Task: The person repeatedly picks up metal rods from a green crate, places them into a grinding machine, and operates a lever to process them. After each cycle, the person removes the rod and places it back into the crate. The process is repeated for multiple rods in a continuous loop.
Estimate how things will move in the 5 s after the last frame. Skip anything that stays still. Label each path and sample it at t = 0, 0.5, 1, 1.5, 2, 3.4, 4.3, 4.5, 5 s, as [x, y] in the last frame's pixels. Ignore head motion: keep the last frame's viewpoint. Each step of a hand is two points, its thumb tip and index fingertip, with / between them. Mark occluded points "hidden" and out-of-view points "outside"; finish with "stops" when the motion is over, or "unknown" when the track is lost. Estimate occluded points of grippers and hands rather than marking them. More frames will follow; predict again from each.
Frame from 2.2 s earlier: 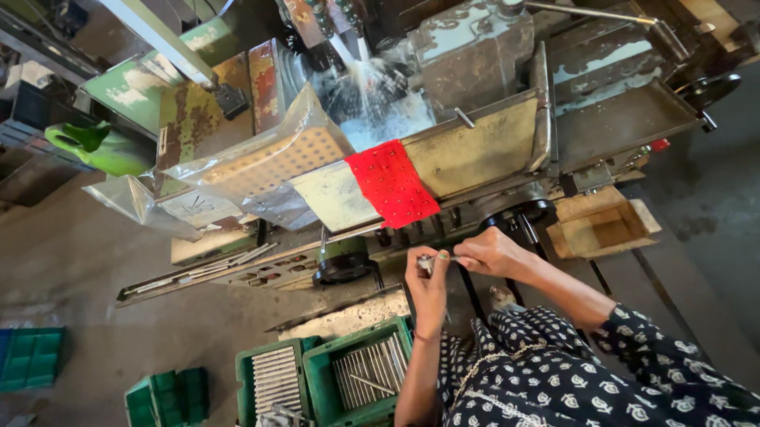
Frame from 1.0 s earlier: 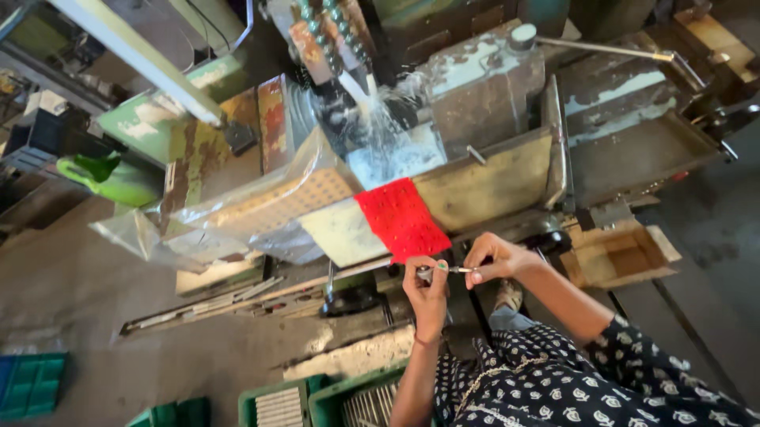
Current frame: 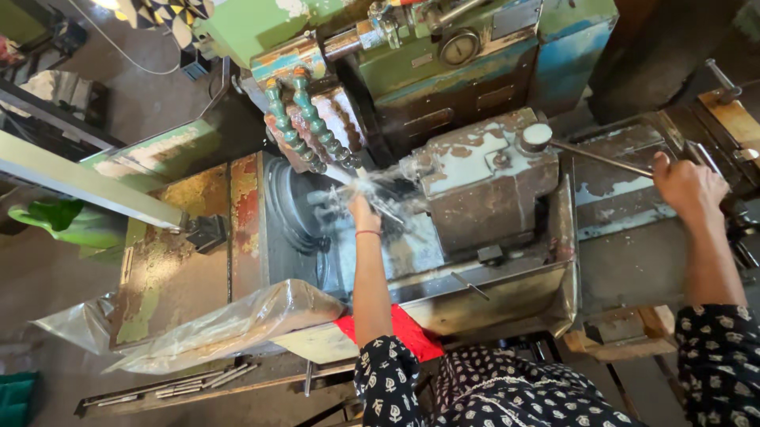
steel rod: [385, 212] [388, 210] [370, 194] [363, 192] [357, 190] [351, 193] hidden hidden hidden
steel rod: hidden [357, 182] [377, 188] [370, 184] [354, 198] [343, 227] outside outside outside
metal ring clamp with screw: [356, 193] [358, 193] [342, 186] [335, 194] [332, 195] [318, 202] hidden hidden hidden
metal ring clamp with screw: [335, 197] [332, 193] [352, 178] [346, 186] [335, 204] [316, 214] outside outside outside
long steel tailstock lever: [617, 164] [613, 162] [614, 160] [613, 158] [615, 162] [636, 165] hidden hidden hidden
left hand: [360, 182]/[361, 181] [356, 184]/[348, 180] [363, 176]/[352, 175] [361, 184]/[345, 183] [350, 188]/[333, 191] [337, 213]/[335, 223] outside outside outside
right hand: [656, 154]/[676, 179] [660, 159]/[669, 182] [668, 151]/[674, 168] [669, 151]/[674, 166] [662, 156]/[675, 173] [649, 306]/[649, 308] outside outside outside

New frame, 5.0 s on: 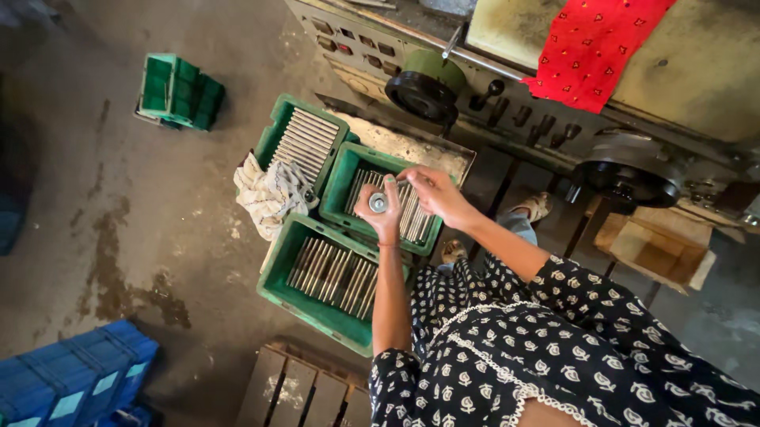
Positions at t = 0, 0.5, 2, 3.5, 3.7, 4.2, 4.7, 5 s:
steel rod: [378, 203] [417, 214] hidden hidden hidden hidden hidden hidden
steel rod: hidden hidden [329, 270] [471, 189] [489, 197] [497, 209] [517, 215] [514, 198]
metal ring clamp with screw: [378, 203] [411, 149] [509, 189] [474, 187] [492, 198] [499, 209] [519, 217] [525, 203]
small metal key: [405, 178] [457, 154] [542, 199] [517, 193] [519, 213] [539, 229] [563, 244] [572, 236]
left hand: [389, 176]/[382, 198] [423, 201]/[419, 204] [337, 265]/[337, 265] [494, 192]/[489, 190] [506, 200]/[504, 199] [522, 209]/[517, 201] [546, 222]/[534, 213] [542, 198]/[533, 194]
right hand: [412, 174]/[401, 182] [443, 157]/[441, 150] [533, 201]/[535, 193] [522, 193]/[512, 205] [512, 221]/[520, 208] [528, 230]/[542, 212] [550, 243]/[563, 231] [572, 262]/[571, 258]

